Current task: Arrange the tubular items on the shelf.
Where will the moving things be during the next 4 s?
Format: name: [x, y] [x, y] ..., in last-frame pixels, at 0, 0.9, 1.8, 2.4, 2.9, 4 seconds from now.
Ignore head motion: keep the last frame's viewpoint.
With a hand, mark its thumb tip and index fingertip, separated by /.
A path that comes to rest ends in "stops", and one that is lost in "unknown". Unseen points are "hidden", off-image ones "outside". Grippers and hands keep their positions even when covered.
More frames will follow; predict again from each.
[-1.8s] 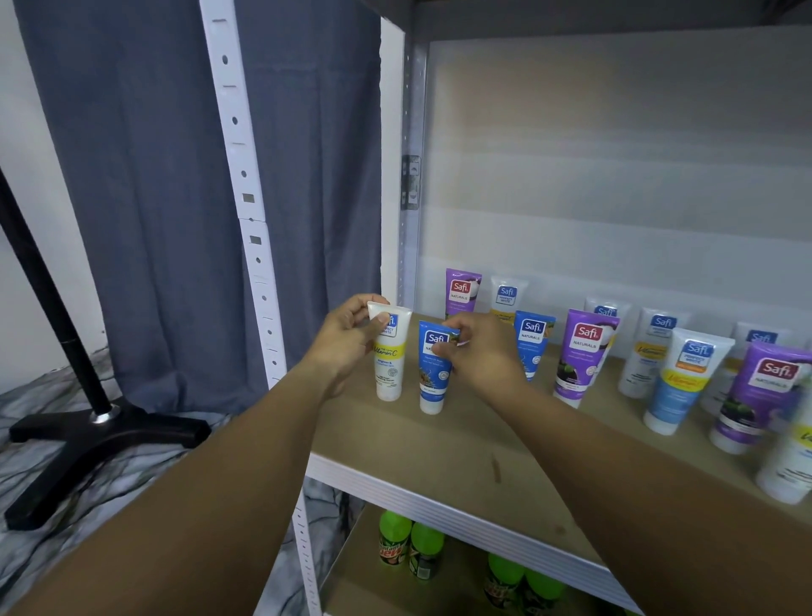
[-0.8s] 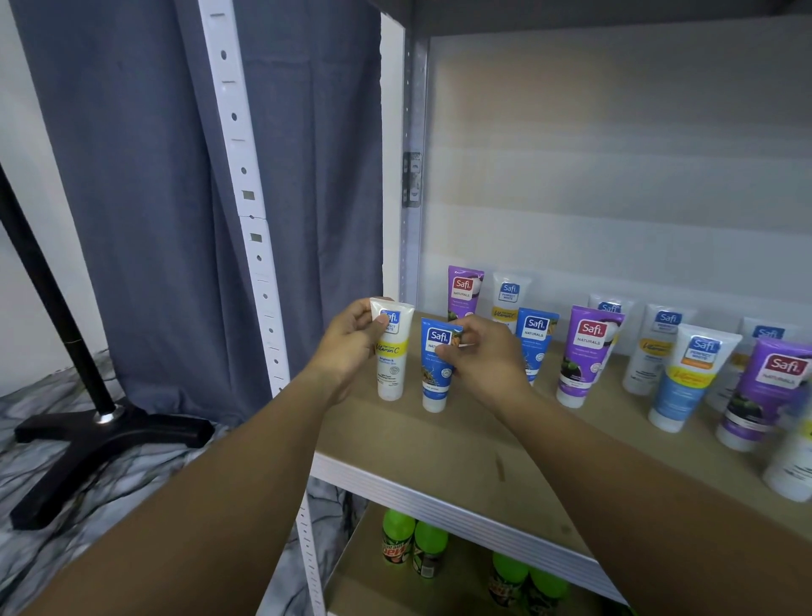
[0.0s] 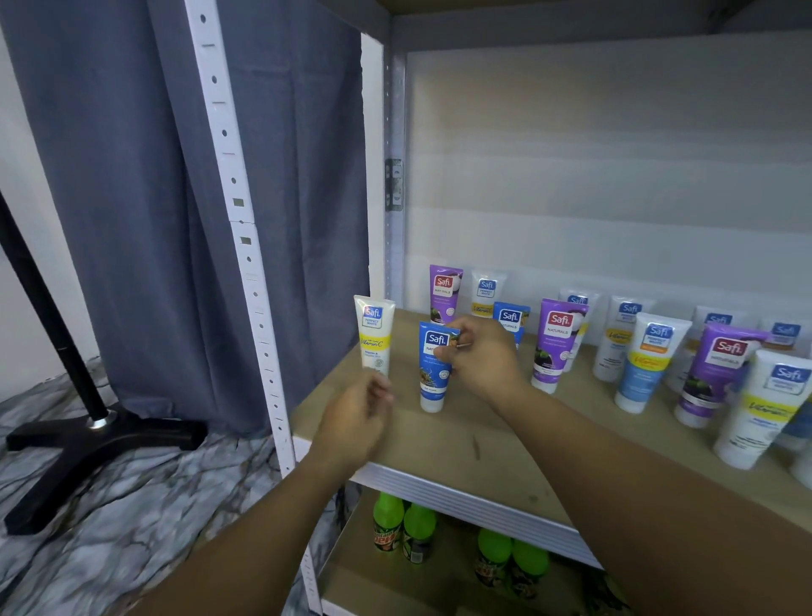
dark blue Safi tube: [435, 367] outside outside outside outside outside
white and yellow Safi tube: [763, 409] [763, 409] [763, 409] [763, 409] [763, 409] [535, 391]
white and yellow Safi tube: hidden outside outside outside outside [669, 404]
left hand: [386, 395]/[388, 387] [787, 591]/[767, 512] outside/[811, 512] outside [804, 365]/[786, 328] [552, 361]/[553, 340]
right hand: [434, 348]/[443, 334] outside outside outside outside [651, 364]/[638, 341]

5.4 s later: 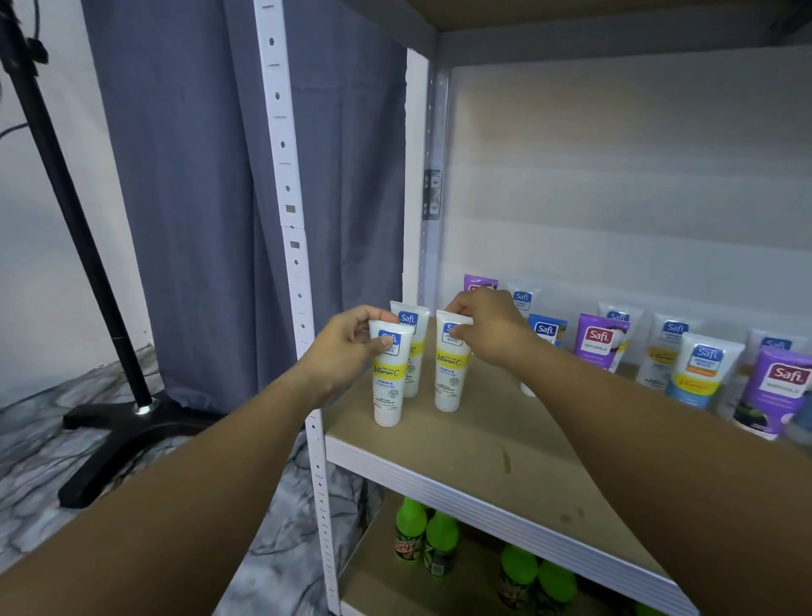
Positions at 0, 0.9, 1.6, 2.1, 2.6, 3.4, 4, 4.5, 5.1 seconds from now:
dark blue Safi tube: [546, 335] [546, 335] [546, 335] [546, 335] [546, 335] [546, 335] [546, 335] [546, 335] [544, 356]
purple Safi tube: [598, 344] [598, 344] [598, 344] [598, 344] [598, 344] [598, 344] [598, 344] [598, 344] [595, 361]
left hand: [391, 340]/[398, 325] [394, 338]/[400, 324] [396, 335]/[402, 321] [389, 336]/[397, 325] [388, 335]/[398, 324] [387, 338]/[404, 326] [387, 327]/[404, 307] [481, 275]/[494, 248] [540, 323]/[536, 311]
right hand: [452, 332]/[446, 315] [448, 331]/[443, 314] [448, 329]/[443, 313] [448, 330]/[443, 313] [444, 332]/[443, 312] [448, 335]/[444, 314] [458, 335]/[455, 310] [563, 311]/[557, 289] [605, 336]/[605, 324]

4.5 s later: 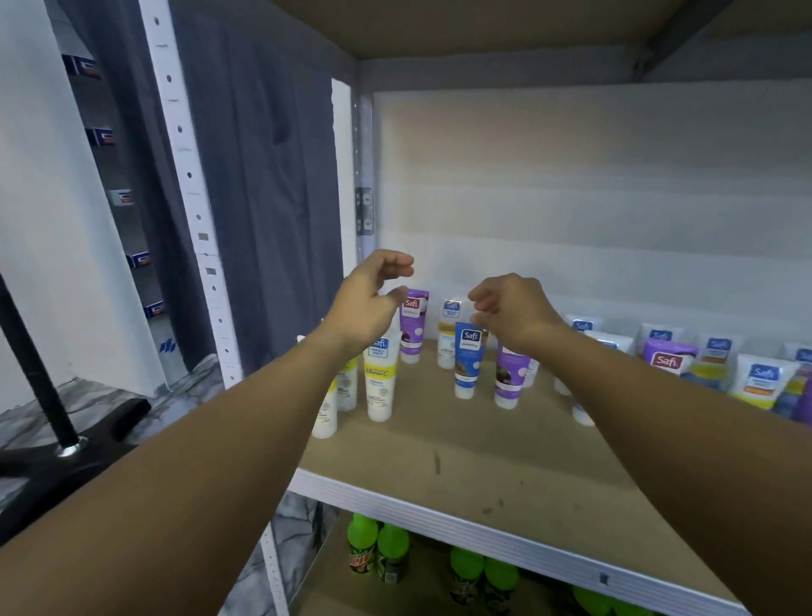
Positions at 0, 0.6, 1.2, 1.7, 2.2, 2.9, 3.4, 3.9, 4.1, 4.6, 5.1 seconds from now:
dark blue Safi tube: [468, 359] [472, 359] [468, 384] [407, 418] [383, 418] [382, 417] [386, 419] [467, 437] [532, 449] [755, 489] outside
purple Safi tube: [510, 371] [517, 360] [519, 374] [473, 400] [437, 388] [433, 387] [436, 386] [444, 377] stops
left hand: [400, 290]/[410, 264] [465, 330]/[462, 319] [461, 347]/[460, 344] [401, 374]/[406, 372] [375, 378]/[380, 376] [377, 379]/[379, 372] [380, 381]/[383, 374] [457, 395]/[459, 383] [520, 403]/[523, 393] [731, 437]/[742, 429] outside
right hand: [478, 318]/[473, 299] [521, 338]/[521, 327] [522, 346]/[524, 340] [478, 367]/[479, 361] [443, 354]/[446, 354] [441, 354]/[444, 350] [453, 373]/[464, 351] [544, 524]/[533, 468] [614, 546]/[597, 485] outside/[811, 542] outside

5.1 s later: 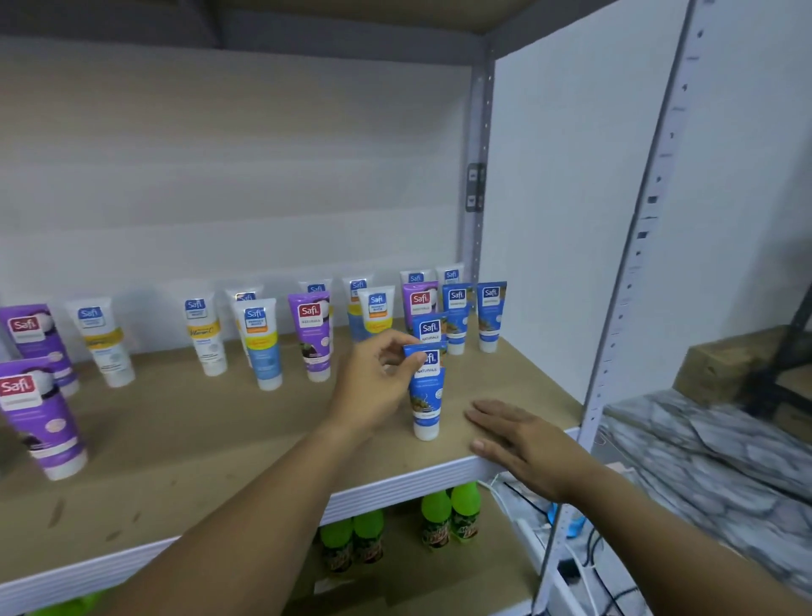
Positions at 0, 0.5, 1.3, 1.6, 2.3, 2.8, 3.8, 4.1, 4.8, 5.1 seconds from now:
dark blue Safi tube: [426, 391] [494, 363] [493, 349] [486, 344] [482, 344] [480, 344] [435, 338] stops
purple Safi tube: [313, 337] [313, 337] [313, 337] [313, 337] [313, 337] [313, 337] [313, 337] [313, 337] [308, 344] [268, 365]
light blue, yellow and white Safi tube: [378, 315] [378, 315] [378, 315] [378, 315] [378, 315] [378, 315] [378, 315] [378, 315] [368, 336] [336, 362]
left hand: [420, 356]/[421, 348] [484, 328]/[483, 324] [495, 327]/[495, 309] [488, 322]/[487, 306] [474, 320]/[469, 310] [475, 322]/[466, 307] [347, 308]/[345, 290] [309, 300]/[308, 275] [304, 313]/[305, 308] [260, 329]/[261, 321]
right hand: [477, 443]/[467, 407] [497, 438]/[489, 401] [498, 439]/[490, 398] [498, 439]/[490, 399] [497, 439]/[489, 399] [497, 439]/[489, 400] [399, 440]/[396, 408] [359, 323]/[351, 305] [372, 307]/[363, 301] [340, 327]/[329, 320]

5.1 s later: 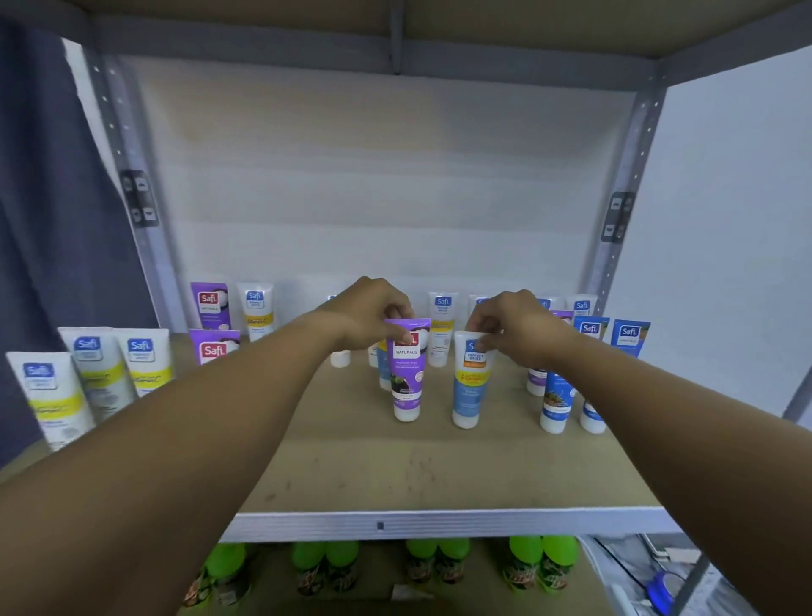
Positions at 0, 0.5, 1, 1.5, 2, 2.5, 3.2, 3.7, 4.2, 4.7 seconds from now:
purple Safi tube: [217, 348] [217, 348] [217, 348] [217, 348] [217, 348] [212, 383] [207, 383] [205, 382] [203, 383] [225, 401]
purple Safi tube: [407, 370] [302, 383] [274, 381] stops
light blue, yellow and white Safi tube: [471, 378] [369, 383] [336, 381] [340, 381] [351, 382] stops
left hand: [408, 335]/[409, 327] [304, 348]/[306, 338] [276, 347]/[281, 337] [273, 347]/[280, 337] [276, 347]/[283, 337] [226, 355]/[243, 329] [227, 350]/[233, 339] [228, 349]/[235, 340] [228, 349]/[235, 339] [249, 307]/[259, 295]
right hand: [482, 345]/[472, 336] [380, 347]/[370, 336] [340, 347]/[331, 334] [345, 347]/[331, 333] [354, 348]/[343, 334] [272, 328]/[279, 302] [256, 356]/[261, 336] [257, 353]/[261, 333] [257, 352]/[261, 333] [280, 310]/[292, 308]

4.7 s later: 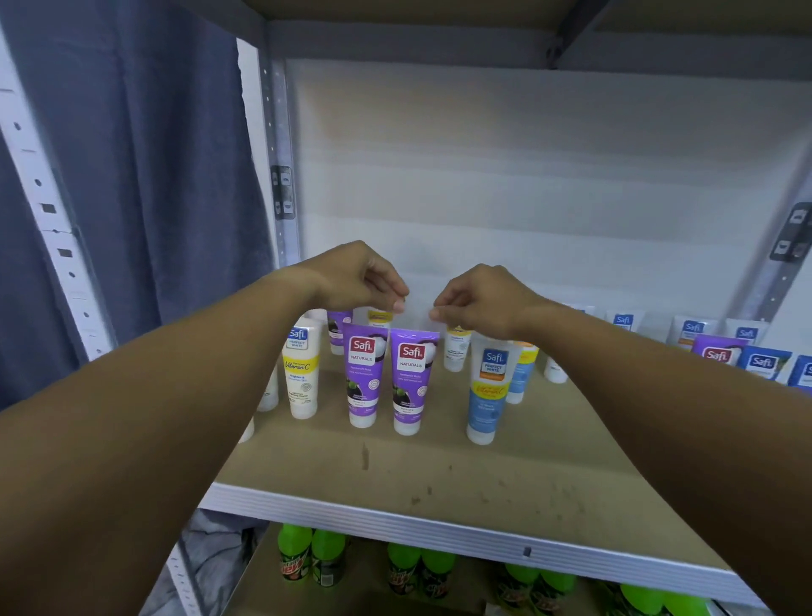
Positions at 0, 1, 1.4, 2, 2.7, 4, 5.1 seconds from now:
light blue, yellow and white Safi tube: [521, 366] [534, 346] [552, 364] [555, 396] [548, 399] [537, 401] [537, 401]
white Safi tube with gold band: [457, 345] [475, 324] [481, 324] [478, 360] [476, 363] [663, 402] [677, 423]
left hand: [400, 306]/[406, 294] [461, 307]/[466, 297] [458, 300]/[462, 290] [454, 324]/[461, 318] [455, 329]/[462, 320] [621, 352]/[628, 342] [623, 385]/[626, 367]
right hand: [431, 311]/[438, 311] [530, 335]/[526, 324] [548, 346]/[540, 334] [551, 367]/[543, 356] [548, 369]/[541, 356] [644, 552]/[629, 464] [640, 566]/[631, 465]

